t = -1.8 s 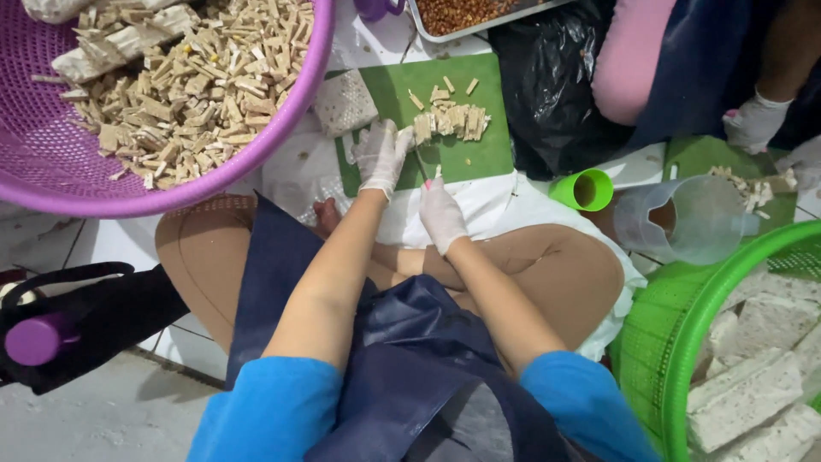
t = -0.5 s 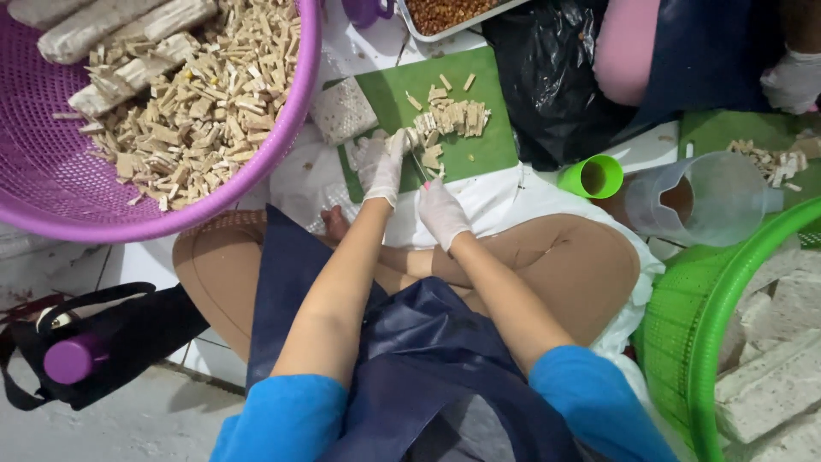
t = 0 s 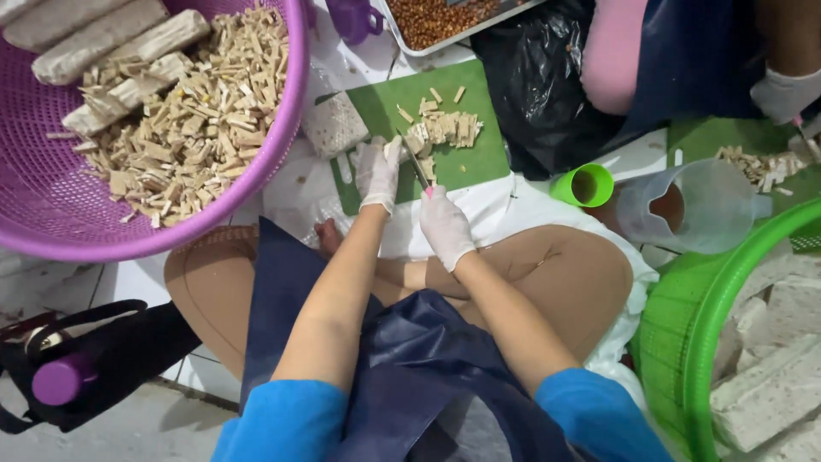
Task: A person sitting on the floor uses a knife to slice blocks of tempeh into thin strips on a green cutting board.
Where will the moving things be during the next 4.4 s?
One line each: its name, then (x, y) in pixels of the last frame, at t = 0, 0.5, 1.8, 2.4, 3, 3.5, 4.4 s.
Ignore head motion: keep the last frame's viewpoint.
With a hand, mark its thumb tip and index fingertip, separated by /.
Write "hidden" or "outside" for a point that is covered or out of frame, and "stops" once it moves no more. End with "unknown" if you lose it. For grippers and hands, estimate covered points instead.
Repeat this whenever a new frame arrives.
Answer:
knife with pink handle: (417, 167) (414, 164) (412, 175) (410, 168) (412, 185) (409, 171) (407, 178)
narrow tempeh piece: (404, 148) (396, 148) (391, 154) stops
left hand: (398, 137)/(387, 150) (396, 139)/(384, 151) (389, 142)/(379, 149) (384, 138)/(371, 143) (393, 139)/(383, 143) (387, 141)/(369, 144) (386, 142)/(369, 146)

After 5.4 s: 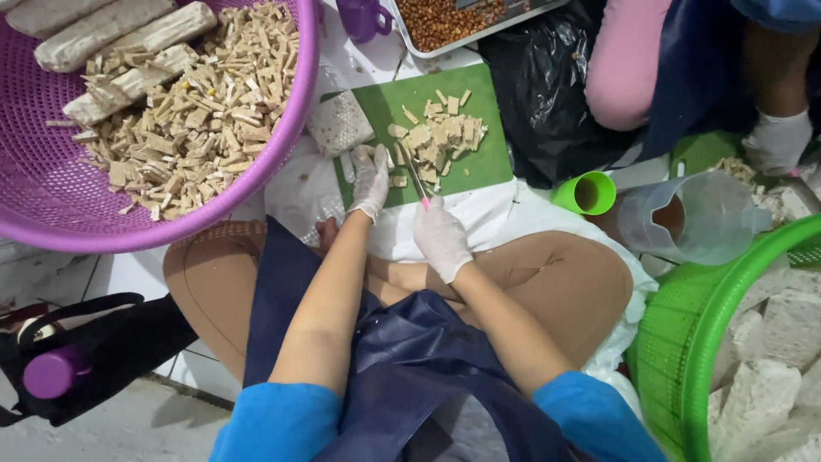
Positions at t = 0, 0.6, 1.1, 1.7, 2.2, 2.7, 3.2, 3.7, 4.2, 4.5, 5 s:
knife with pink handle: (414, 176) (416, 197) (421, 176) (406, 182) (406, 184) (423, 177) (446, 150) (524, 100) (590, 97) (578, 92) (584, 103)
square white tempeh block: (340, 123) (340, 123) (340, 123) (340, 123) (340, 123) (340, 123) (352, 123) (417, 96) (561, 128) stops
left hand: (381, 144)/(372, 149) (381, 144)/(375, 150) (378, 145)/(374, 151) (383, 146)/(376, 154) (383, 148)/(377, 153) (379, 145)/(383, 158) (363, 160)/(351, 106) (435, 122)/(436, 64) (531, 132)/(539, 95) (369, 158)/(340, 150) (338, 175)/(337, 180)
right hand: (420, 208)/(435, 207) (429, 214)/(443, 221) (428, 205)/(442, 208) (410, 213)/(423, 215) (411, 211)/(422, 215) (432, 196)/(437, 209) (453, 178)/(456, 191) (514, 143)/(512, 159) (560, 139)/(553, 148) (554, 136)/(545, 145) (562, 136)/(549, 145)

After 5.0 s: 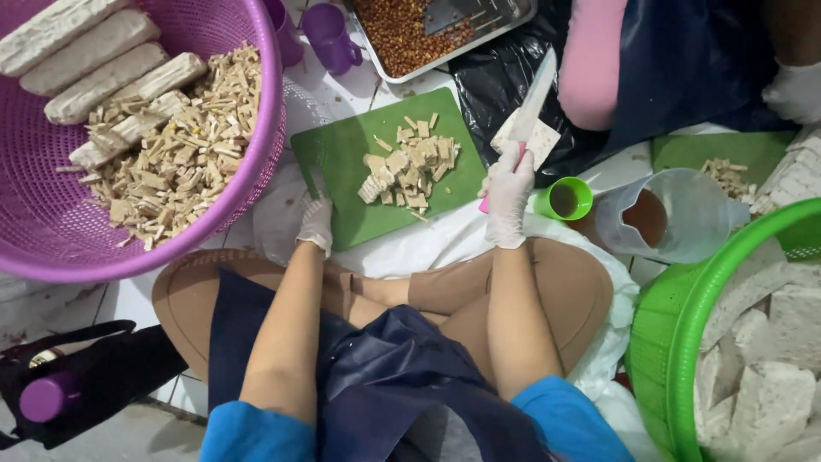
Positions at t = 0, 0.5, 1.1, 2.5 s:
knife with pink handle: (530, 110) (664, 104) (692, 118) (660, 108)
green cutting board: (390, 168) (405, 182) (446, 141) (121, 167)
pile of sliced tempeh strips: (418, 163) (426, 173) (446, 120) hidden
left hand: (321, 199)/(322, 203) (320, 225)/(317, 217) (317, 244)/(317, 205) (111, 268)/(86, 262)
right hand: (513, 144)/(503, 154) (621, 142)/(618, 154) (652, 156)/(635, 169) (622, 145)/(609, 162)

